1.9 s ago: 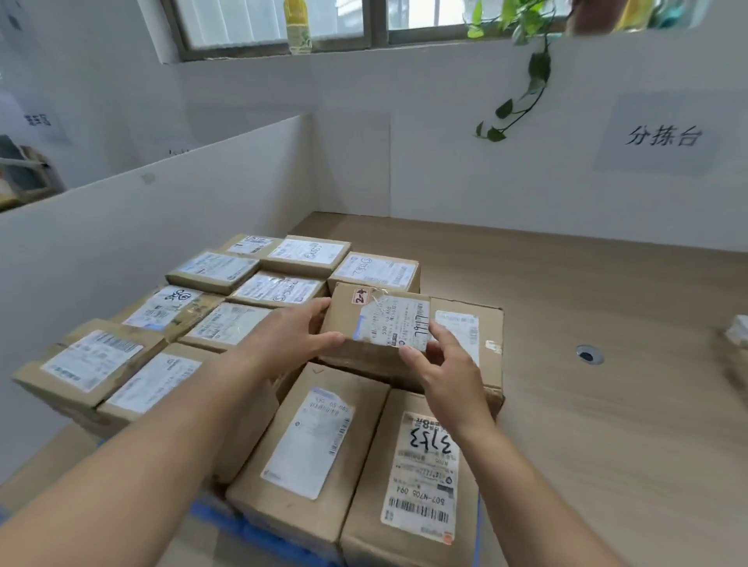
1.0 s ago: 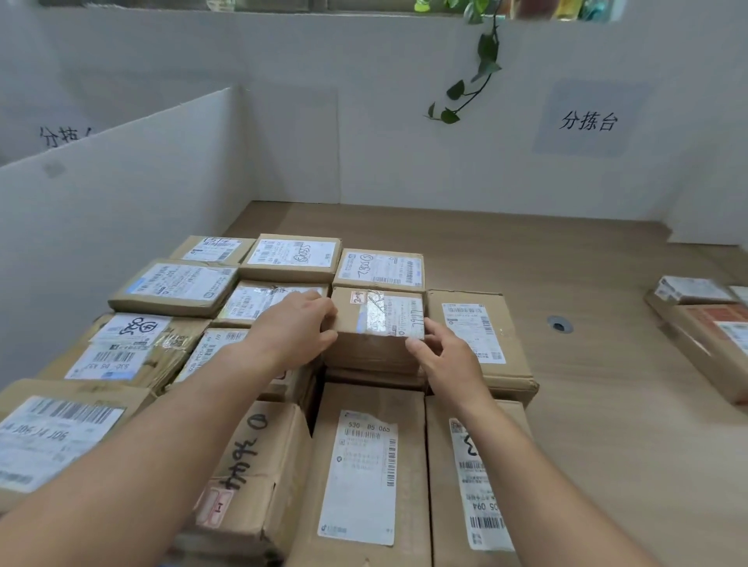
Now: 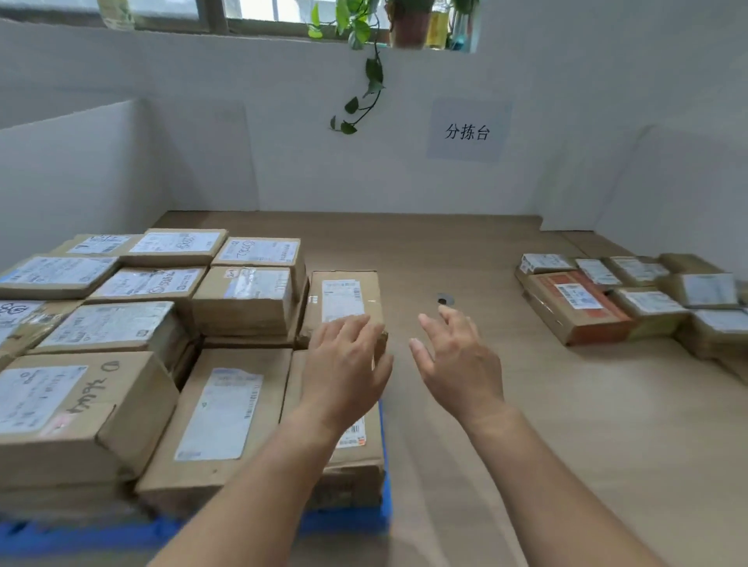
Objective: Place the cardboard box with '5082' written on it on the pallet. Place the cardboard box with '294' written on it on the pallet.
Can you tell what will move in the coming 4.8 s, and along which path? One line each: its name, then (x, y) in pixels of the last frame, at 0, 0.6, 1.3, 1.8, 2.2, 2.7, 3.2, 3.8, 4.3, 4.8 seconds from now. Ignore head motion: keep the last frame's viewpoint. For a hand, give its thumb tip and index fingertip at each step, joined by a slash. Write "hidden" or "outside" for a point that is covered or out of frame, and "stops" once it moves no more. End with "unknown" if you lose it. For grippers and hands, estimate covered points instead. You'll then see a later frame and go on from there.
cardboard box marked 5082: (719, 331) (719, 331) (719, 331) (719, 331) (719, 331) (717, 331) (701, 344) (711, 358) (702, 374) (654, 396)
left hand: (388, 356)/(377, 343) (627, 468)/(591, 403) (734, 414)/(700, 359) (718, 356)/(688, 316) (740, 351)/(705, 318) (746, 325)/(706, 314) (721, 328)/(700, 329) (740, 366)/(727, 335) (741, 393)/(714, 350) (710, 442)/(683, 386)
right hand: (414, 358)/(423, 330) (630, 477)/(646, 426) (746, 426)/outside (735, 364)/(745, 343) outside outside outside outside outside (746, 430)/(726, 371)

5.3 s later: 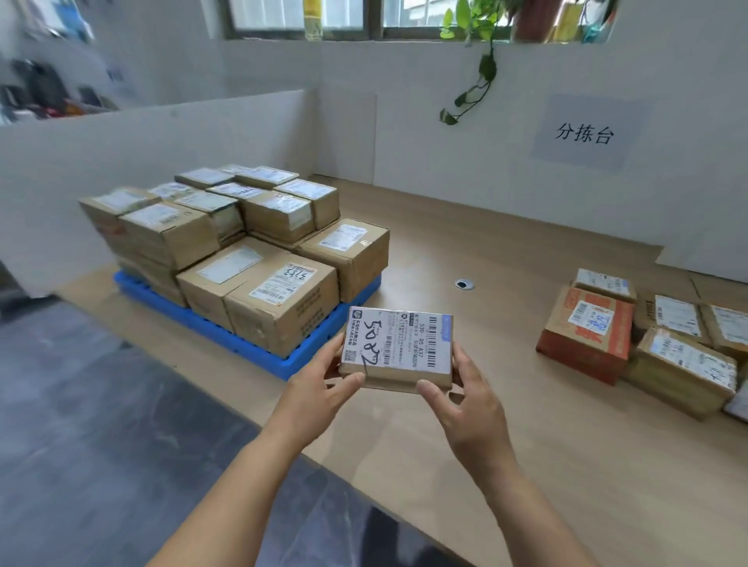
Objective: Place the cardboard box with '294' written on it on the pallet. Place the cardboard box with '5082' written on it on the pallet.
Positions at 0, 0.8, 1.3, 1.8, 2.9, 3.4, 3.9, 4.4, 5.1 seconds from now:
cardboard box marked 5082: (397, 347) (300, 256) (273, 233) (262, 224) (269, 236) (267, 233) (254, 227) stops
left hand: (362, 374)/(358, 326) (263, 250)/(261, 229) (234, 218)/(238, 200) (217, 206)/(228, 196) (223, 214)/(235, 206) (227, 207)/(239, 195) (257, 217)/(271, 192) (340, 308)/(356, 269) (541, 426)/(540, 358)
right hand: (419, 380)/(449, 337) (309, 264)/(331, 243) (269, 231)/(290, 222) (244, 222)/(268, 213) (255, 230)/(269, 220) (259, 222)/(278, 214) (282, 239)/(301, 223) (359, 329)/(393, 297) (547, 441)/(603, 427)

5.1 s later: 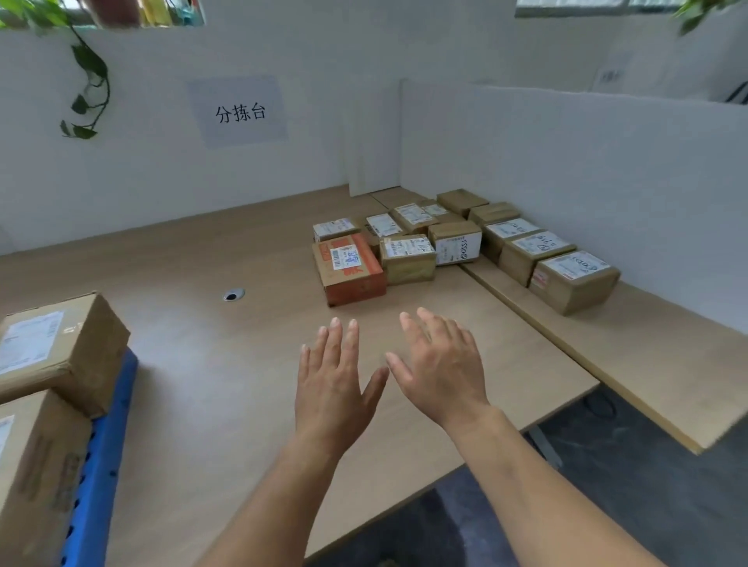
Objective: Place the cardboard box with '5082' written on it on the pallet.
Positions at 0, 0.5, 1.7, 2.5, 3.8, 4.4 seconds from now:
taped cardboard box with handwritten Chinese characters: (407, 257) (407, 257) (407, 258) (417, 259) (172, 417) outside
left hand: (384, 358)/(348, 310) (400, 282)/(374, 255) (390, 250)/(381, 254) (415, 270)/(402, 242) (112, 518)/(60, 467) outside
right hand: (393, 364)/(412, 324) (417, 293)/(430, 269) (430, 250)/(426, 254) (445, 257)/(439, 242) (215, 435)/(203, 381) outside

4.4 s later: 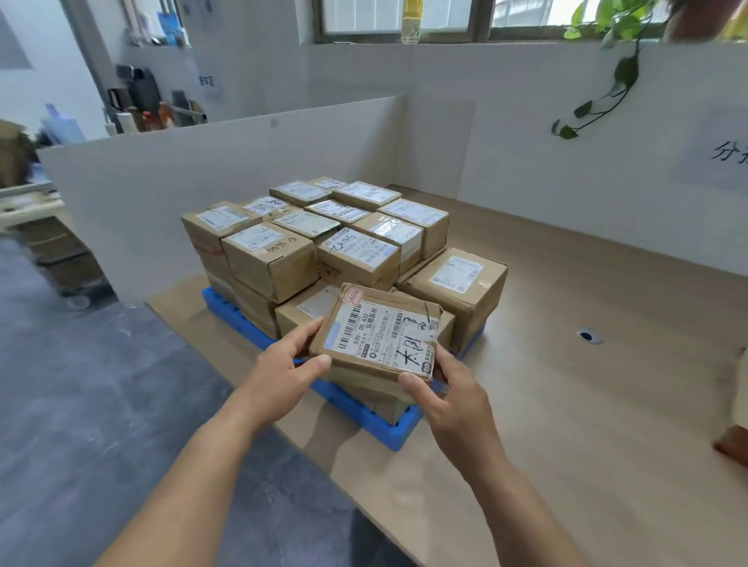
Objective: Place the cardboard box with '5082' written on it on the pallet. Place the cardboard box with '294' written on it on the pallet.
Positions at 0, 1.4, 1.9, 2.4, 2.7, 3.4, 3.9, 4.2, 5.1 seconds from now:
taped cardboard box with handwritten Chinese characters: (380, 339) (318, 285) stops
left hand: (325, 358)/(335, 314) (276, 268)/(292, 257) (279, 273)/(293, 260) (314, 311)/(334, 302) (353, 375)/(369, 364) outside outside outside outside
right hand: (404, 371)/(421, 334) (323, 296)/(342, 283) (325, 297)/(350, 282) (361, 331)/(383, 312) (385, 409)/(410, 383) outside outside outside unknown

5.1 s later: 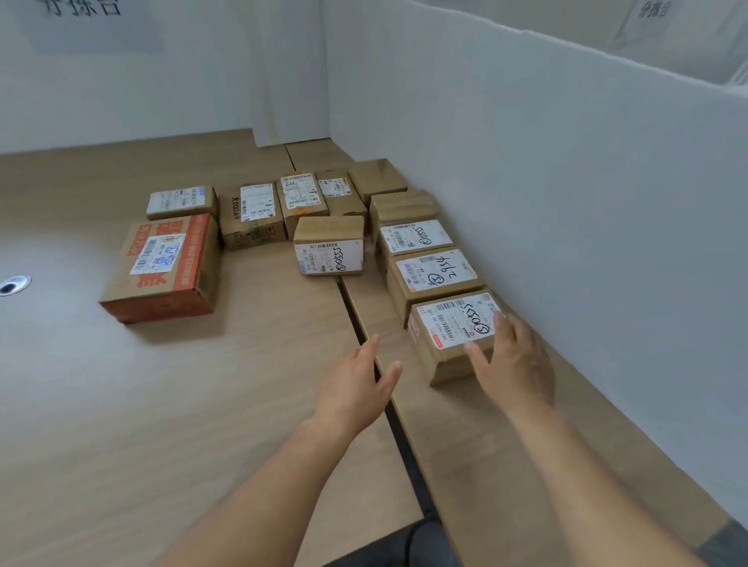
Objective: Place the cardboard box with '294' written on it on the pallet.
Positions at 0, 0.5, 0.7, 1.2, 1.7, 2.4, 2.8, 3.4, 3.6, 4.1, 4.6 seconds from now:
cardboard box marked 0555 with red logo on label: (458, 333) (458, 334) (455, 339) (382, 344) (157, 395) outside outside outside outside outside outside
left hand: (399, 356)/(376, 326) (441, 347)/(429, 330) (434, 356)/(429, 334) (358, 393)/(348, 347) (63, 511)/(38, 441) outside outside outside outside outside outside
right hand: (471, 338)/(500, 308) (498, 333)/(500, 335) (490, 354)/(493, 338) (410, 380)/(432, 327) (169, 466)/(214, 372) outside outside outside outside outside outside

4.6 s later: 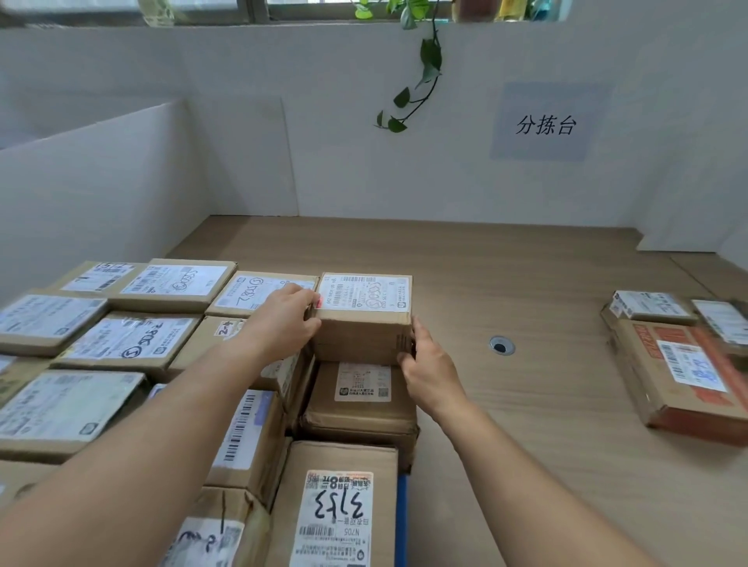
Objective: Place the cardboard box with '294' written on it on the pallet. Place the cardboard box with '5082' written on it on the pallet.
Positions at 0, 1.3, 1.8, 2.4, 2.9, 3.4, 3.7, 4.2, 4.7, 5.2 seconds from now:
cardboard box marked 0555 with red logo on label: (363, 313) (347, 307) stops
left hand: (318, 312)/(319, 294) outside/(704, 494) outside outside outside outside outside outside outside outside
right hand: (402, 350)/(410, 308) outside outside outside outside outside outside outside outside outside

